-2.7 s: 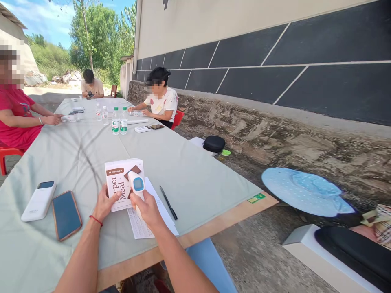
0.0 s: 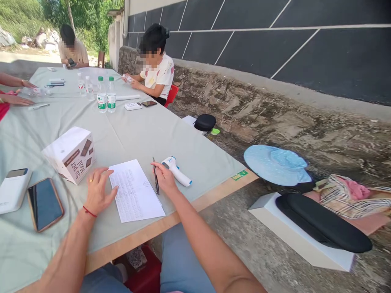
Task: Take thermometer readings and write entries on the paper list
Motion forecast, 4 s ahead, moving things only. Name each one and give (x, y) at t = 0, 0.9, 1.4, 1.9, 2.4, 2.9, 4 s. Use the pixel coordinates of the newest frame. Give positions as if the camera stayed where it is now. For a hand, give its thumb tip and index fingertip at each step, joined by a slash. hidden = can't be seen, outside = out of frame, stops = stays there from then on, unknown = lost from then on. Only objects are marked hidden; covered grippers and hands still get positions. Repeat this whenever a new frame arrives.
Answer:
left hand: (116, 185)/(114, 173) (131, 208)/(130, 190) stops
right hand: (156, 168)/(149, 164) (141, 185)/(143, 187) stops

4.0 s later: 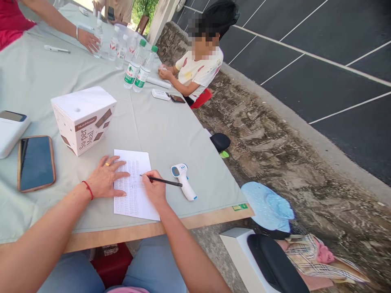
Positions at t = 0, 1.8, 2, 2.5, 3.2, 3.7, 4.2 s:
white and brown Super Meal box: (84, 120) (116, 151) (117, 150) (117, 151) (116, 150) stops
white and blue infrared thermometer: (183, 181) (142, 176) (135, 166) (133, 165) (137, 166) (195, 170) (175, 166)
black pen: (162, 181) hidden hidden hidden hidden (143, 179) (143, 179)
left hand: (124, 194)/(128, 176) (109, 162)/(103, 145) stops
right hand: (144, 176)/(145, 179) (135, 175)/(130, 181) (126, 168)/(123, 176) (123, 166)/(120, 169) (126, 167)/(124, 174) (170, 171)/(165, 179) (169, 171)/(173, 165)

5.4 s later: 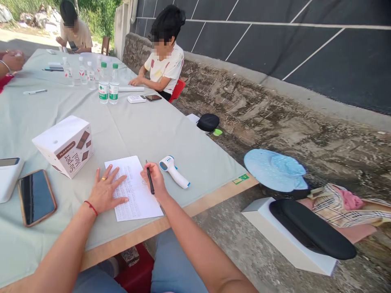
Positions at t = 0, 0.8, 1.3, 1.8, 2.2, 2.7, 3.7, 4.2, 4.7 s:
white and brown Super Meal box: (65, 146) (65, 146) (65, 146) (65, 146) (65, 146) (65, 146) (65, 146) (65, 145) (78, 150)
black pen: hidden (151, 177) (149, 179) (148, 178) (148, 178) (148, 178) (146, 178) (147, 185) (140, 194)
left hand: (128, 198)/(126, 177) (128, 200)/(130, 183) (128, 200)/(129, 183) (128, 200)/(129, 183) (128, 200)/(129, 183) (128, 200)/(129, 183) (127, 200)/(129, 183) (80, 165)/(38, 158) (80, 165)/(76, 156)

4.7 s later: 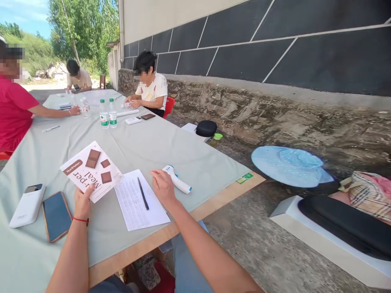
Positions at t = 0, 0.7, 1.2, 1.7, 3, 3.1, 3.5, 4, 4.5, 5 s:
white and brown Super Meal box: (91, 171) (112, 178) (116, 183) (111, 179) (111, 179) (112, 177) (112, 177) (94, 168) stops
white and blue infrared thermometer: (177, 179) (130, 184) (125, 187) (121, 184) (129, 181) (139, 178) (165, 172) (177, 182) stops
black pen: (143, 194) (143, 194) (143, 194) (143, 194) (143, 194) (143, 194) (143, 194) (143, 194) (142, 184) (149, 185)
left hand: (94, 183)/(90, 177) (109, 188)/(106, 180) (110, 196)/(106, 184) (108, 191)/(105, 181) (110, 189)/(103, 182) (109, 190)/(103, 182) (108, 189)/(99, 180) (98, 185)/(82, 176) (128, 203)/(125, 193) (134, 215)/(130, 197)
right hand: (156, 178)/(148, 172) (128, 187)/(129, 193) (120, 190)/(125, 200) (119, 188)/(122, 195) (126, 187)/(125, 188) (134, 186)/(133, 183) (167, 181)/(168, 172) (150, 186)/(150, 183) (151, 185)/(150, 179) (146, 193)/(146, 192)

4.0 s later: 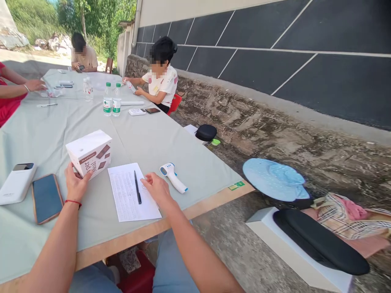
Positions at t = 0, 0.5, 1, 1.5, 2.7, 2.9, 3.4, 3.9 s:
black pen: (137, 187) (143, 177) (149, 179) (143, 181) stops
left hand: (92, 172)/(76, 161) (121, 194)/(119, 184) (125, 205)/(123, 187) stops
right hand: (144, 180)/(145, 177) (146, 179)/(146, 172) (140, 186)/(140, 185) (138, 187)/(138, 189) stops

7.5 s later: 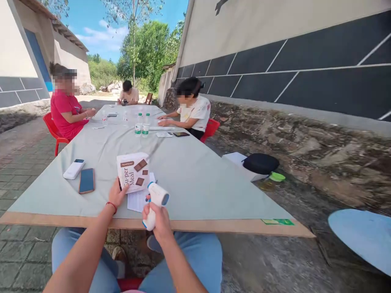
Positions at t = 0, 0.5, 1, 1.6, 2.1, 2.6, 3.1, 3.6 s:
white and blue infrared thermometer: (155, 203) (140, 194) (141, 196) (141, 197) (142, 197) (141, 195) (146, 194) (160, 189)
right hand: (150, 201)/(146, 197) (137, 197)/(138, 198) (137, 195)/(139, 199) (138, 196)/(139, 200) (138, 197)/(139, 199) (137, 198)/(138, 200) (142, 196)/(143, 197) (157, 193)/(160, 198)

